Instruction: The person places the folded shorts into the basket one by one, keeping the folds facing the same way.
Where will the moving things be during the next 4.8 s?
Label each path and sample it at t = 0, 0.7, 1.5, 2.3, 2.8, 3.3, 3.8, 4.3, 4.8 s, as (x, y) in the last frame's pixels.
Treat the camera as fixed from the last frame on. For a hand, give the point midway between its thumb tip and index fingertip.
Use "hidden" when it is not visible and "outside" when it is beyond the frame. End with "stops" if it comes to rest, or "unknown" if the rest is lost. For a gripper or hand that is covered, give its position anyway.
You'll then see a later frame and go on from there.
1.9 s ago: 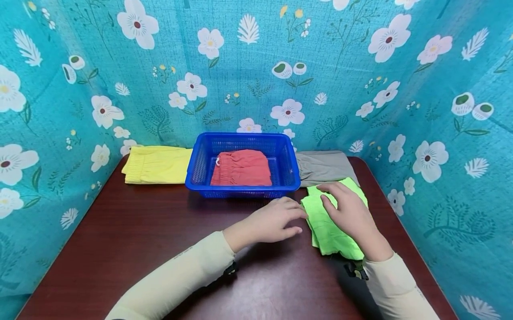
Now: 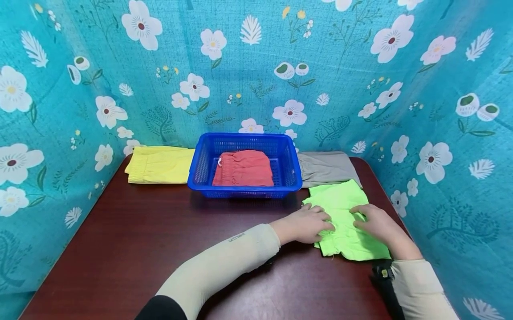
neon green folded shorts: (345, 220) (342, 220) (334, 225) (321, 229) (313, 231) (304, 233) (296, 235) (286, 237) (276, 239)
left hand: (333, 236) (331, 237) (319, 243) (305, 248) (296, 250) (286, 252) (278, 253) (269, 253) (258, 252)
right hand: (357, 218) (353, 226) (343, 231) (330, 236) (323, 237) (314, 239) (307, 241) (298, 243) (289, 244)

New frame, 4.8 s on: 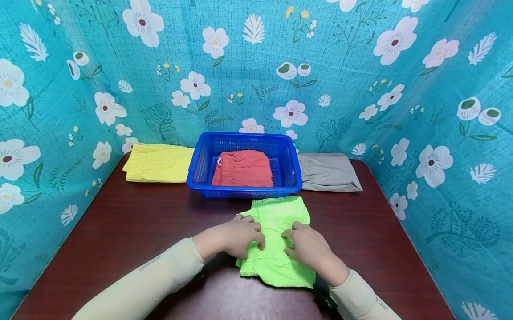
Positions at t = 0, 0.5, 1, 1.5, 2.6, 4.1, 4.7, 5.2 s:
neon green folded shorts: (277, 240) (267, 241) (255, 239) (252, 238) (252, 237) (255, 238) stops
left hand: (258, 253) (246, 253) (235, 248) (233, 240) (227, 211) (235, 213) (243, 215) (245, 214)
right hand: (289, 246) (280, 246) (269, 243) (267, 239) (288, 222) (283, 230) stops

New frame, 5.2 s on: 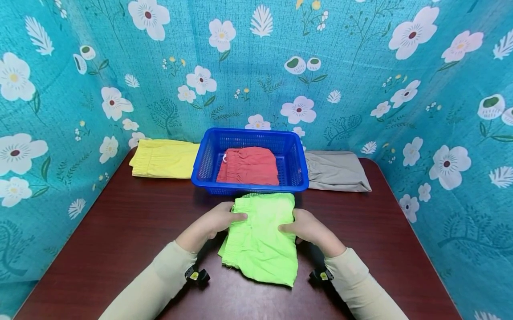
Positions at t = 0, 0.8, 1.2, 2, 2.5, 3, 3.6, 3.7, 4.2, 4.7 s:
neon green folded shorts: (261, 237) (258, 238) (257, 239) (256, 238) (254, 236) (254, 226) (253, 208) (254, 204) (254, 187) (253, 164)
left hand: (250, 213) (248, 215) (246, 216) (242, 214) (240, 210) (239, 198) (234, 180) (233, 178) (233, 161) (231, 138)
right hand: (288, 227) (284, 223) (281, 220) (283, 215) (284, 213) (286, 204) (288, 186) (287, 183) (287, 166) (286, 145)

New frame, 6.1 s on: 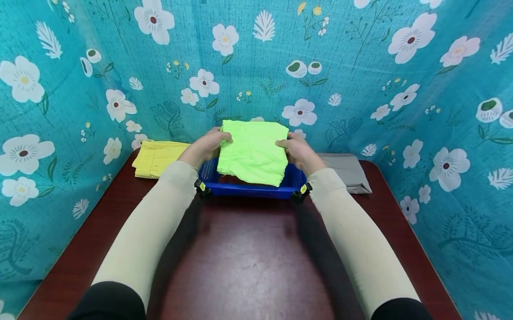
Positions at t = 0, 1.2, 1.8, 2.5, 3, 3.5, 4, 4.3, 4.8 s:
neon green folded shorts: (253, 152) (252, 158) (252, 161) (253, 163) stops
left hand: (231, 134) (235, 145) (232, 148) (232, 153) (230, 156) (231, 159) stops
right hand: (281, 136) (281, 145) (281, 148) (281, 155) (283, 159) (282, 163) stops

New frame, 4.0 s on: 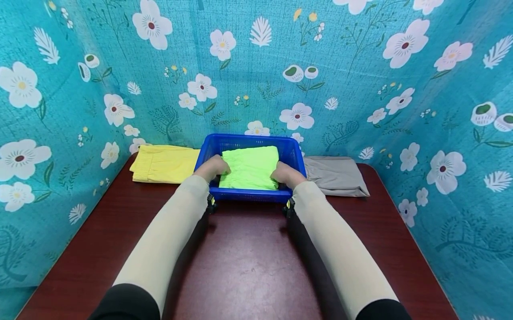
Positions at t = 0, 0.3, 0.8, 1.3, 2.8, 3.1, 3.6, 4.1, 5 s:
left hand: (229, 165) (230, 164) (230, 164) (229, 175) (235, 175) (240, 173) (248, 175) (257, 181) (281, 199)
right hand: (278, 172) (278, 172) (279, 170) (276, 173) (275, 176) (277, 178) (279, 179) (288, 183) (313, 184)

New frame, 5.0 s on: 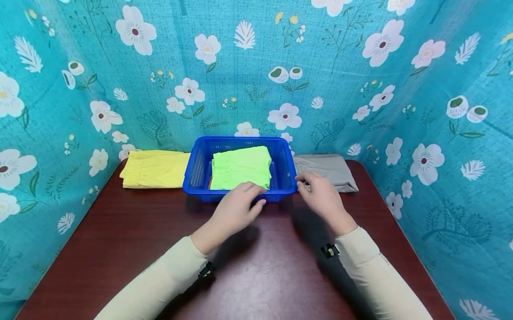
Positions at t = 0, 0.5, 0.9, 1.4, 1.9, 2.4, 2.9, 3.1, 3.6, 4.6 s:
left hand: (270, 197) (296, 213) (311, 220) (324, 211) (324, 201) (322, 187) (315, 192) (315, 194) (314, 195) (317, 198)
right hand: (301, 181) (317, 181) (327, 182) (337, 182) (344, 177) (342, 173) (337, 179) (337, 181) (336, 183) (345, 191)

